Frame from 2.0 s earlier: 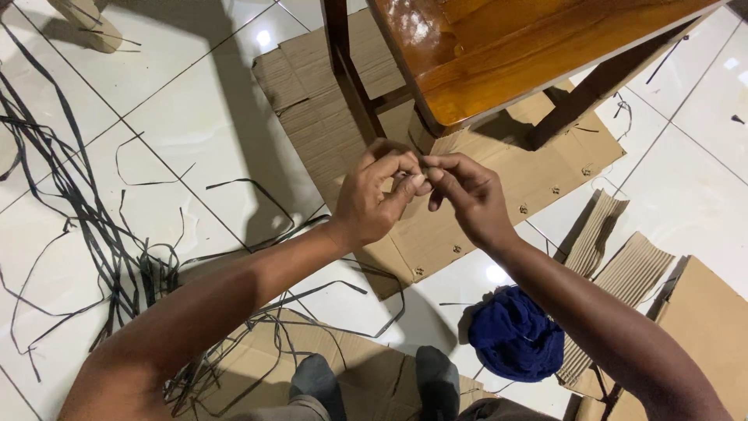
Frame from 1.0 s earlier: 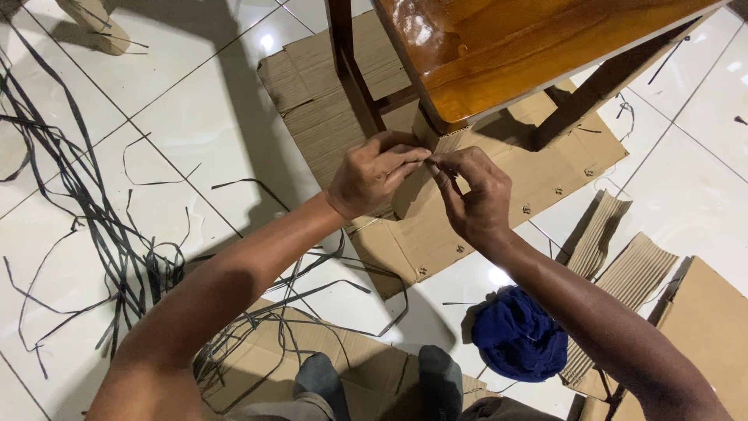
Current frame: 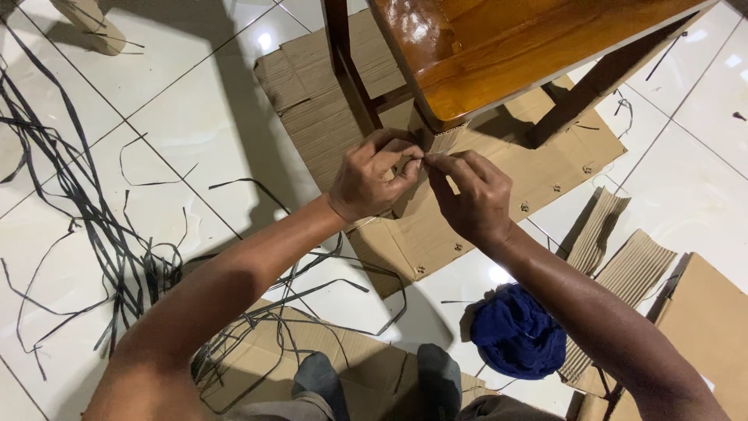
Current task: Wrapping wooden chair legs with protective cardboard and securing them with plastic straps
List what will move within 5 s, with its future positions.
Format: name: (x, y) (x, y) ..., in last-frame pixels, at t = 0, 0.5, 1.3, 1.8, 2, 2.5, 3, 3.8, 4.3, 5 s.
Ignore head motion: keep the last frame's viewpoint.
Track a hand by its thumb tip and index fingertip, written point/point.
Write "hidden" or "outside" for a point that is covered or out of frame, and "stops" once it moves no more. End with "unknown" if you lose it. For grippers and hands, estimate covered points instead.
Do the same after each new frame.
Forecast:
black plastic strap: (423, 158) (423, 158) (424, 160) (427, 159) (427, 162) (426, 164) (429, 177) stops
left hand: (419, 157)/(417, 152) (418, 155)/(417, 152) (416, 159)/(422, 154) (417, 152)/(414, 153) (415, 146)/(412, 152) (416, 147)/(415, 147) (426, 173)/(408, 135) (401, 169)/(391, 128) (242, 243)/(239, 226) (174, 309)/(165, 303)
right hand: (432, 161)/(431, 162) (429, 162)/(428, 159) (426, 167)/(426, 163) (431, 167)/(432, 161) (436, 172)/(438, 168) (424, 191)/(429, 192) (421, 181)/(445, 161) (416, 192)/(445, 166) (402, 269)/(399, 256) (300, 308)/(302, 300)

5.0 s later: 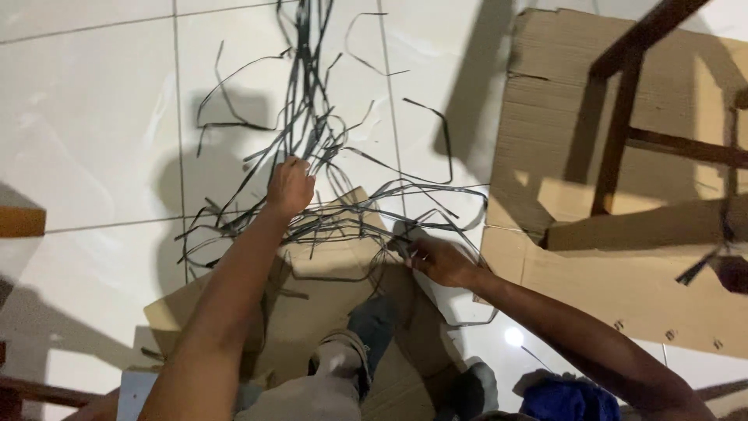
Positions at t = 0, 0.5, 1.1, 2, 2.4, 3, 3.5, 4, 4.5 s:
thin gray-black plastic strap: hidden hidden hidden hidden hidden (332, 150) (371, 141) (447, 203) (512, 222)
bunch of long black plastic straps: (306, 105) (306, 105) (299, 108) (293, 91) (292, 115) (372, 80) stops
left hand: (310, 179)/(306, 169) (299, 184)/(298, 174) (299, 183)/(302, 175) (307, 152)/(299, 146) (275, 189)/(268, 179) (317, 176)/(313, 177) (368, 162)/(367, 155) (438, 225)/(440, 222) (449, 243)/(445, 245)
right hand: (409, 258)/(410, 251) (399, 271)/(402, 266) (412, 273)/(409, 271) (415, 277)/(418, 277) (413, 277)/(416, 279) (423, 278)/(425, 280) (432, 247)/(431, 246) (454, 190)/(450, 189) (532, 199)/(521, 200)

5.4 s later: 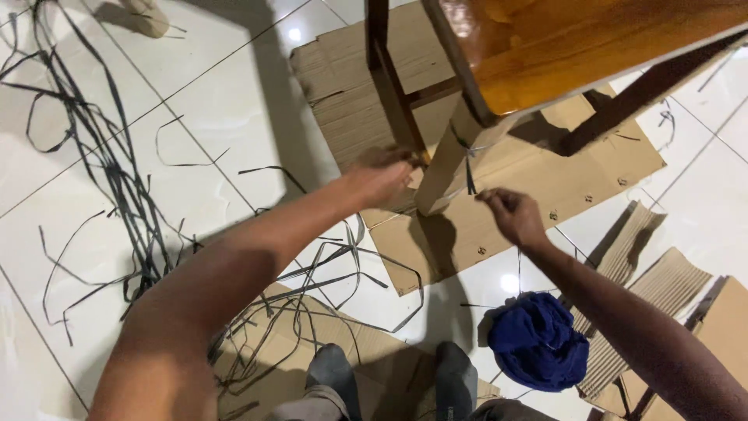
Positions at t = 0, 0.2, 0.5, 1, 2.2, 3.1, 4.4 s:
thin gray-black plastic strap: (467, 193) (491, 163) (433, 127) (480, 163) (433, 210) (434, 210) (440, 197)
left hand: (408, 172)/(396, 178) (435, 143)/(438, 129) (431, 143)/(438, 143) (405, 161)/(405, 160) (433, 203)/(431, 205) (430, 222)/(429, 215) (426, 199)/(430, 188)
right hand: (485, 196)/(479, 203) (496, 161)/(491, 168) (472, 164)/(477, 165) (494, 163)/(489, 174) (433, 226)/(434, 224) (430, 198)/(429, 204) (444, 203)/(445, 205)

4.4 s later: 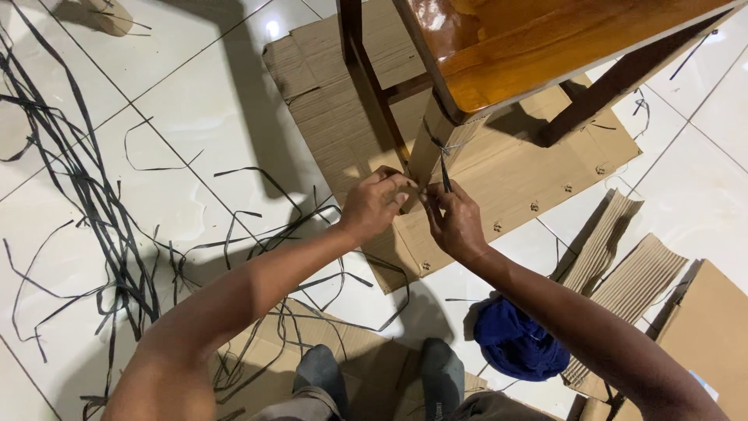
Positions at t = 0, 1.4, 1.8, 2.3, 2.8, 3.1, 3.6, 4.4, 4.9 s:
left hand: (405, 194)/(409, 182) (416, 205)/(414, 191) (412, 198)/(414, 195) (405, 182)/(398, 188) (395, 172)/(385, 189) (402, 192)/(406, 191) (394, 175)/(388, 185) (402, 191)/(398, 196) (407, 193)/(398, 199)
right hand: (424, 197)/(425, 199) (426, 194)/(427, 201) (425, 193)/(427, 197) (435, 186)/(444, 190) (437, 188)/(442, 188) (442, 187)/(444, 184) (443, 188)/(445, 190) (433, 190)/(435, 199) (424, 192)/(417, 186)

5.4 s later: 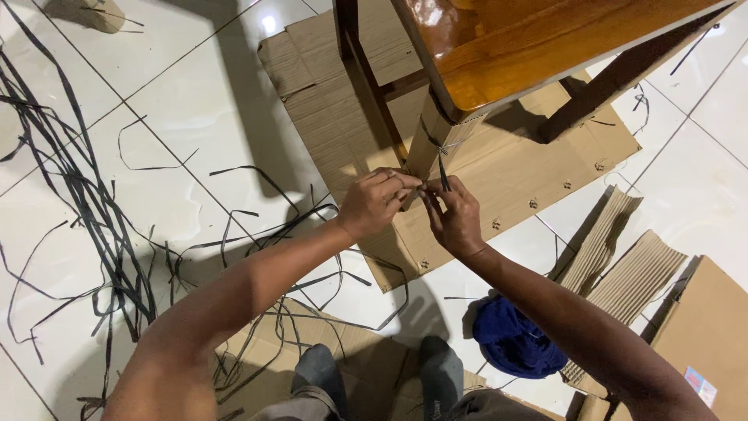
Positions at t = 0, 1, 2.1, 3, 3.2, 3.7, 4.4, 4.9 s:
left hand: (409, 189)/(413, 188) (408, 184)/(409, 185) (407, 184)/(408, 184) (407, 188)/(406, 186) (402, 183)/(401, 181) (405, 181)/(397, 174) (403, 182)/(397, 173) (394, 199)/(393, 197)
right hand: (423, 192)/(422, 191) (422, 185)/(430, 188) (420, 193)/(419, 190) (418, 195)/(419, 191) (421, 196)/(421, 192) (423, 202)/(424, 205) (414, 215)/(420, 219) (408, 219)/(411, 219)

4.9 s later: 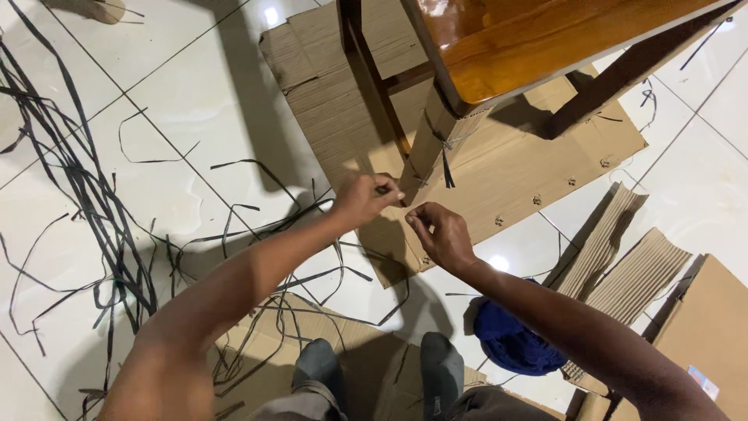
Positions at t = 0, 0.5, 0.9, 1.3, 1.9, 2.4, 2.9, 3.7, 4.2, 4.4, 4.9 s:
thin gray-black plastic strap: (415, 187) (430, 179) stops
thin gray plastic strap: hidden hidden (370, 246) (366, 246) (393, 218) (408, 218) (425, 201) (408, 161) (396, 171) (396, 179) (408, 192)
left hand: (397, 198)/(395, 196) (339, 240)/(344, 238) (326, 246)/(348, 240) (344, 239)/(341, 232) (387, 219)/(382, 226) (383, 212)/(377, 216) (391, 196)/(388, 200) (408, 165)/(407, 155) (384, 171)/(382, 170) (391, 187)/(383, 192) (397, 204)/(400, 203)
right hand: (410, 218)/(413, 218) (414, 252)/(405, 248) (406, 264)/(400, 256) (403, 264)/(399, 258) (398, 222)/(398, 225) (432, 217)/(432, 223) (451, 210)/(451, 211) (440, 166)/(434, 168) (450, 176)/(446, 175) (449, 183)/(448, 189) (430, 212)/(431, 211)

